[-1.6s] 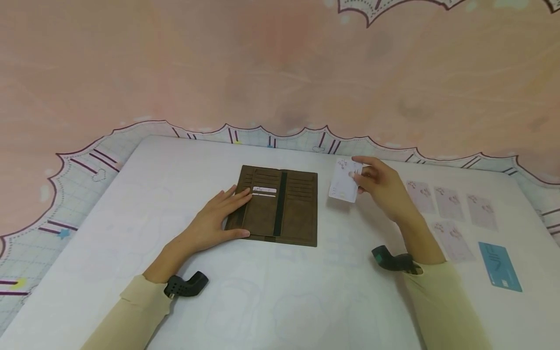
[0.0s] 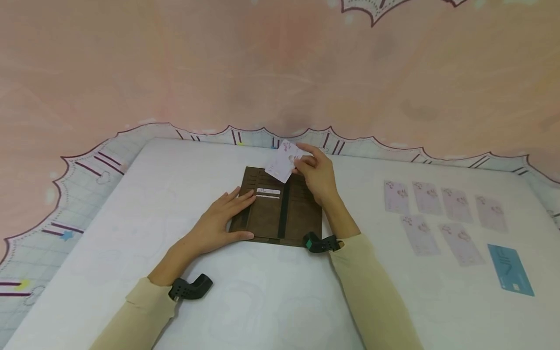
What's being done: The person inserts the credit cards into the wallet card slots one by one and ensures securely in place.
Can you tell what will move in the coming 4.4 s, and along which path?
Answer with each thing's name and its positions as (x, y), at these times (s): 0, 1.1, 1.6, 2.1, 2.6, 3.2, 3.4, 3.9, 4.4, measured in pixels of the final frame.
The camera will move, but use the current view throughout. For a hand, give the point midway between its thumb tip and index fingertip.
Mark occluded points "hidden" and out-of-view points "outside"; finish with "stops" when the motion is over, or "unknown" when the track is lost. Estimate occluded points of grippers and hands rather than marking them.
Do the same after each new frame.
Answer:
pale pink patterned card: (285, 161) (278, 170) (275, 174) (272, 176) (271, 178) (270, 180) stops
right hand: (290, 153) (283, 163) (279, 165) (273, 166) (272, 168) (270, 173) (270, 174) (269, 177) (269, 179)

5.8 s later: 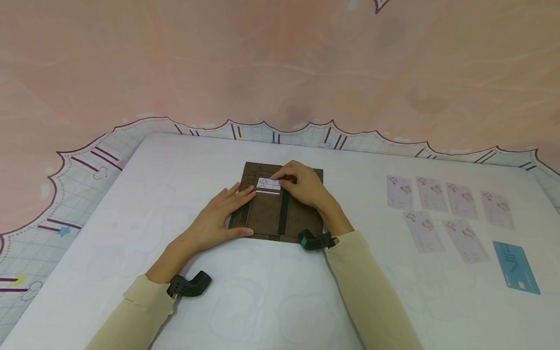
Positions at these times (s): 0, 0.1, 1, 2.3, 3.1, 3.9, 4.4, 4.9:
right hand: (270, 180) (271, 180) (275, 179) (274, 180) (363, 168) (394, 190) stops

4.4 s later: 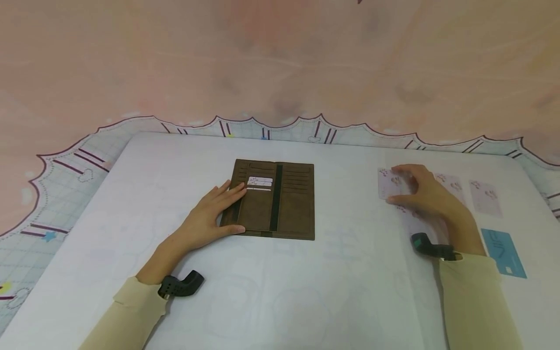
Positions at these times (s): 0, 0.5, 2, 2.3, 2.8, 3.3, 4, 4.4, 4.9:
pale pink patterned card: (390, 184) (393, 183) (347, 159) (316, 157) (280, 148) (271, 154) (269, 157) (268, 160) (265, 161)
right hand: (383, 184) (383, 182) (346, 148) (317, 146) (284, 139) (273, 146) (273, 149) (272, 151) (268, 152)

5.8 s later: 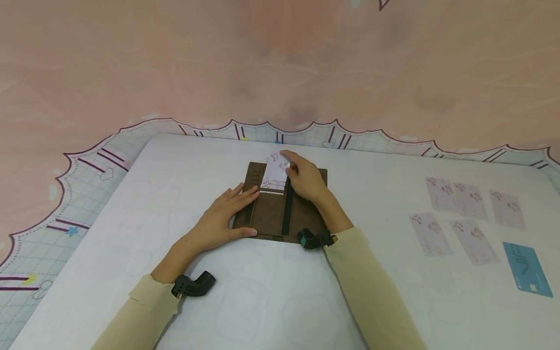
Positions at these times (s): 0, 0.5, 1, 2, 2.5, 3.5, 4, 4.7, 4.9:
right hand: (278, 160) (275, 164) (275, 165) (274, 169) (275, 170) stops

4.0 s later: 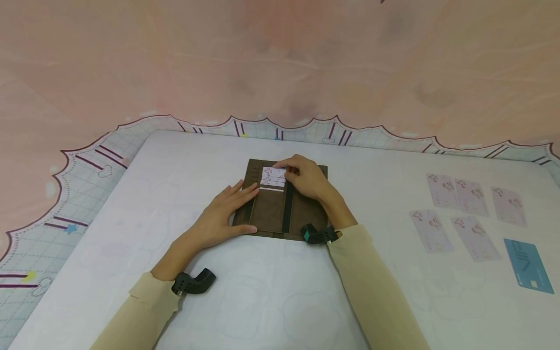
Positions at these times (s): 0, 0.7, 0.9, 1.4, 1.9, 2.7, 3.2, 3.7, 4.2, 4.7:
right hand: (274, 170) (274, 172) (275, 172) (274, 172) (275, 172) (274, 173) (275, 173) (280, 161) (359, 152) (411, 184)

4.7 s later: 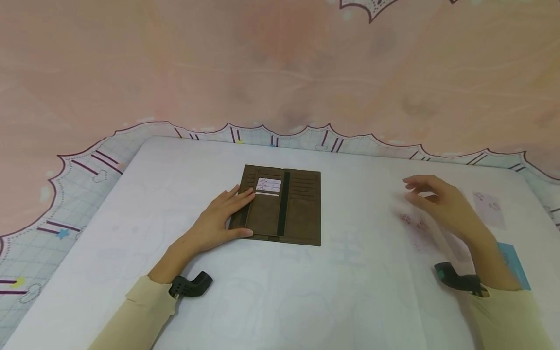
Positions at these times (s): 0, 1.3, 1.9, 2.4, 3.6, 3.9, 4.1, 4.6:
pale pink patterned card: (419, 233) (419, 233) (418, 232) (417, 230) (401, 198) (381, 183) (367, 178) (337, 168)
right hand: (400, 188) (409, 230) (403, 232) (399, 230) (391, 189) (375, 173) (365, 167) (337, 158)

